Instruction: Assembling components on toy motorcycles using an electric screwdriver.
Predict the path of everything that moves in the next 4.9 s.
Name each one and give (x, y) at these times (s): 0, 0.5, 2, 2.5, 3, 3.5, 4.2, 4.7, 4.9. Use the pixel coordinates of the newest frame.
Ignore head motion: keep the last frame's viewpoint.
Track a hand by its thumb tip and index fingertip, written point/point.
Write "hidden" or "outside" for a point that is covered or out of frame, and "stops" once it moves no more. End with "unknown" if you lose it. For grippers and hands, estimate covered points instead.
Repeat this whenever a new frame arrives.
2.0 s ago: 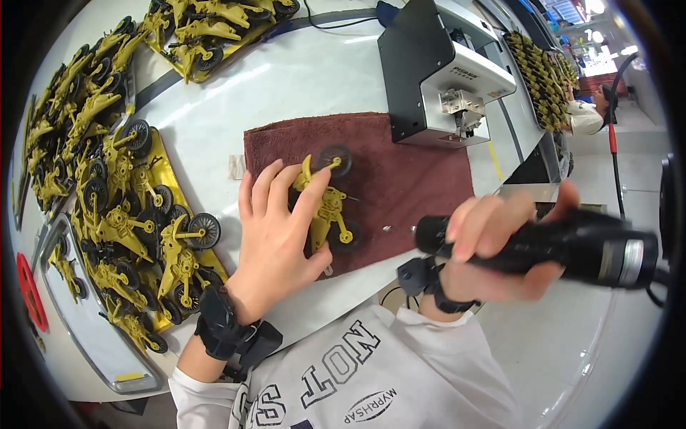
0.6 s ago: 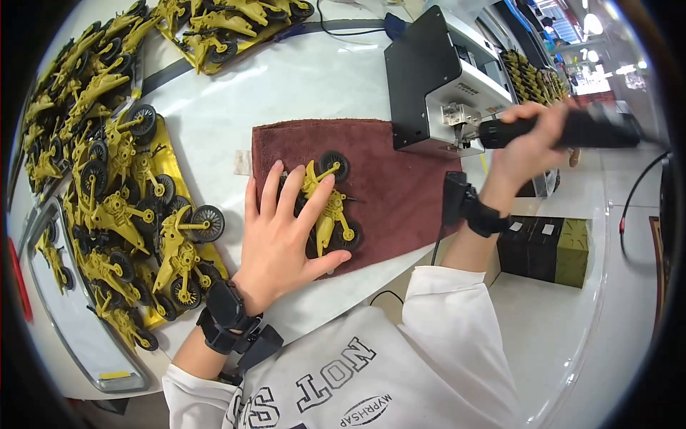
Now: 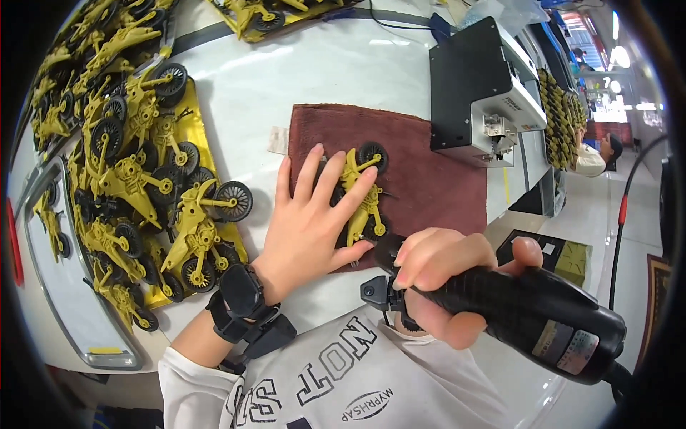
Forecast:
black electric screwdriver: (509, 306) (497, 279) (527, 228) (530, 300) (514, 296) (523, 295) (519, 184) (515, 191) (523, 200)
yellow toy motorcycle: (361, 195) (362, 195) (368, 245) (365, 276) (360, 279) (362, 278) (35, 254) (37, 227) (37, 227)
left hand: (361, 242)/(373, 173) (360, 243)/(374, 174) (406, 329)/(372, 184) (370, 345)/(360, 226) (375, 358)/(350, 230) (349, 345)/(328, 236) unknown
right hand: (451, 345)/(506, 244) (432, 294)/(457, 240) (515, 218)/(537, 185) (398, 351)/(459, 258) (375, 330)/(443, 255) (459, 318)/(484, 235) (543, 188)/(523, 141) (541, 197)/(524, 147) (546, 211)/(526, 154)

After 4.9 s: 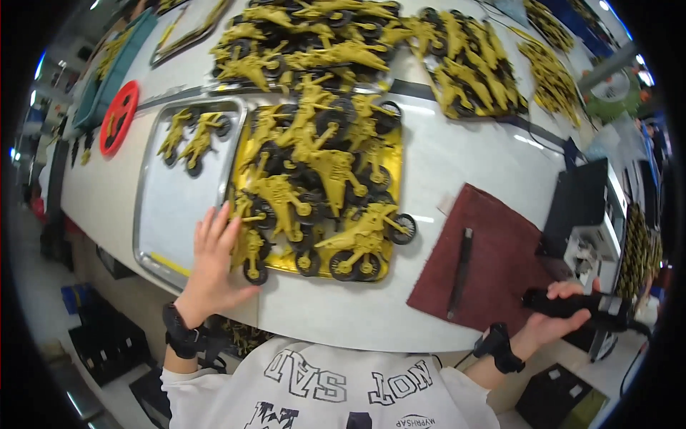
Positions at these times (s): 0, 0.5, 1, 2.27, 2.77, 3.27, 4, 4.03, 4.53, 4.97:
black electric screwdriver: (579, 307) (577, 312) hidden (583, 320) (635, 289) (639, 288) (594, 298) (595, 293) (591, 245) (606, 284)
yellow toy motorcycle: (249, 245) (249, 245) (222, 236) (475, 271) (479, 273) (477, 272) (477, 274) (477, 273) (473, 273) (474, 268)
left hand: (251, 286)/(234, 219) (202, 270)/(186, 218) (192, 266)/(201, 221) (437, 305)/(485, 263) (449, 311)/(487, 254) (452, 306)/(486, 254) (455, 308)/(481, 258) (454, 308)/(481, 261) (455, 307)/(480, 272) (452, 300)/(477, 265)
right hand: (591, 316)/(593, 273) (581, 326)/(590, 278) unknown

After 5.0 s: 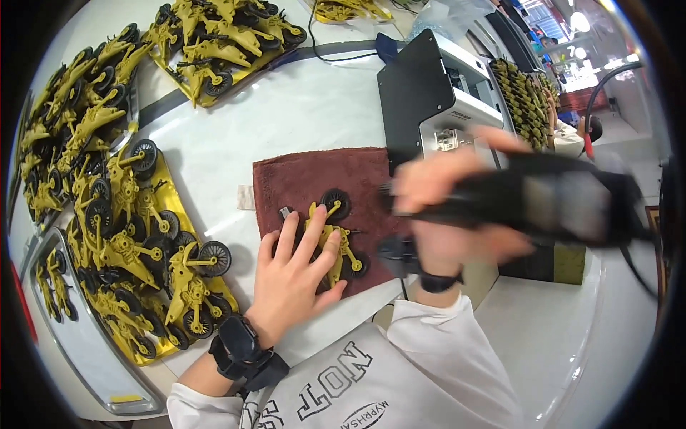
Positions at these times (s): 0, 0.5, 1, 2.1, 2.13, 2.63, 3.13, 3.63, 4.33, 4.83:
black electric screwdriver: (514, 199) (542, 165) (465, 236) (539, 225) (539, 248) (479, 220) (509, 249) (548, 181) (484, 291) (475, 289)
right hand: (547, 251)/(480, 120) (573, 162)/(534, 129) (470, 276)/(420, 152) (560, 222)/(544, 164) (556, 251)/(544, 175) (478, 264)/(440, 163) (522, 277)/(502, 181) (574, 179)/(547, 148) (489, 342)/(494, 228) (440, 324)/(474, 243)

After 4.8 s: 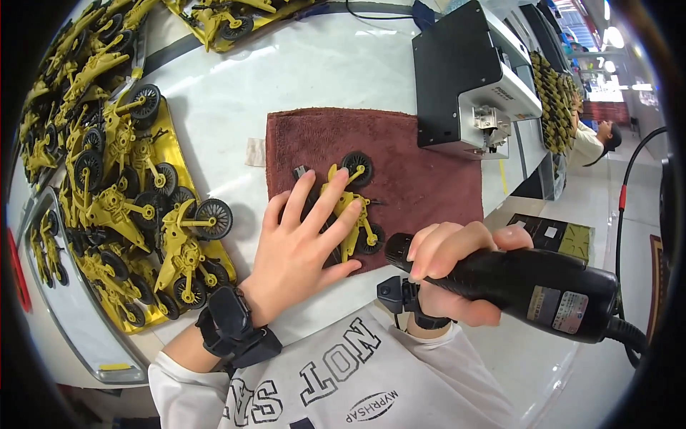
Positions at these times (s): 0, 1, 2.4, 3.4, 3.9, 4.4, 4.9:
black electric screwdriver: (506, 283) (573, 155) (474, 426) hidden hidden outside outside
yellow toy motorcycle: (349, 210) hidden (344, 211) (57, 321) (31, 255) (32, 262) (32, 262)
right hand: (461, 319)/(511, 229) (595, 150)/(572, 119) outside unknown

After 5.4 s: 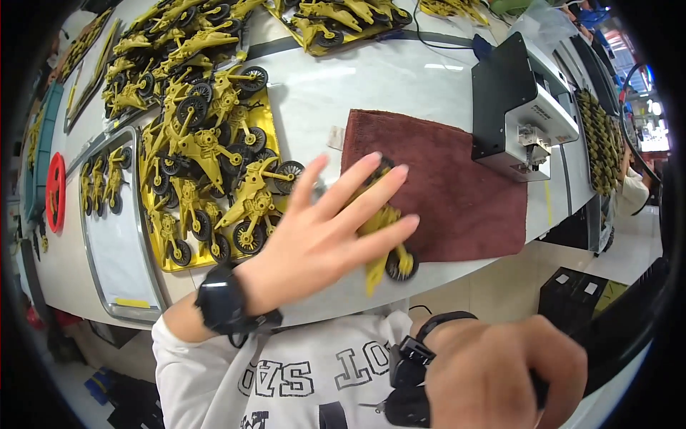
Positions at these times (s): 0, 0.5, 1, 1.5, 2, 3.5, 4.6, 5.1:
black electric screwdriver: (536, 381) (550, 336) (564, 264) (535, 285) (548, 295) (616, 166) (591, 212) (542, 258)
yellow toy motorcycle: (377, 220) (403, 193) stops
left hand: (352, 239)/(400, 220) (368, 235)/(402, 192) (389, 251)/(398, 176) (394, 248)/(404, 169) (394, 243)/(403, 166) (383, 247)/(399, 174) stops
right hand: (585, 394)/(550, 418) (583, 355)/(573, 367) (568, 292)/(602, 221) (523, 297)/(564, 235) (549, 298)/(576, 249) (627, 145)/(625, 131) (614, 216)/(606, 169) (524, 339)/(574, 194)

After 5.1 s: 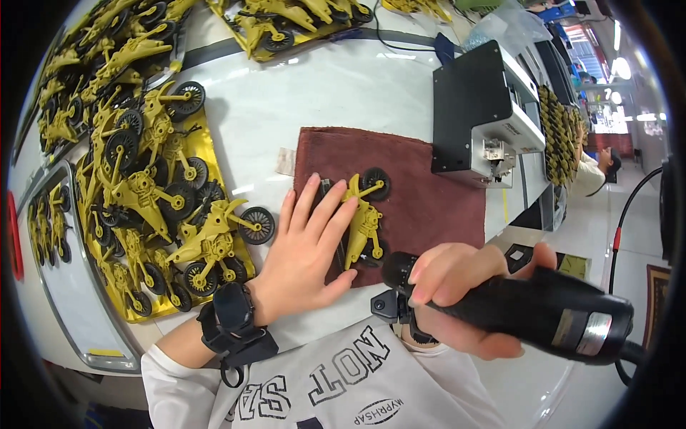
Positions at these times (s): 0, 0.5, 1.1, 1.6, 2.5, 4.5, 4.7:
black electric screwdriver: (514, 304) (471, 320) (597, 231) (544, 272) (494, 221) (513, 145) (519, 151)
left hand: (346, 272)/(354, 199) (350, 270)/(368, 208) (343, 270)/(364, 208) (342, 270)/(365, 220) (347, 272)/(363, 222) unknown
right hand: (497, 374)/(550, 239) (396, 364)/(474, 269) (619, 236)/(617, 188) (564, 313)/(574, 198) (411, 253)/(486, 139) (442, 135)/(478, 100) (443, 145)/(482, 111)

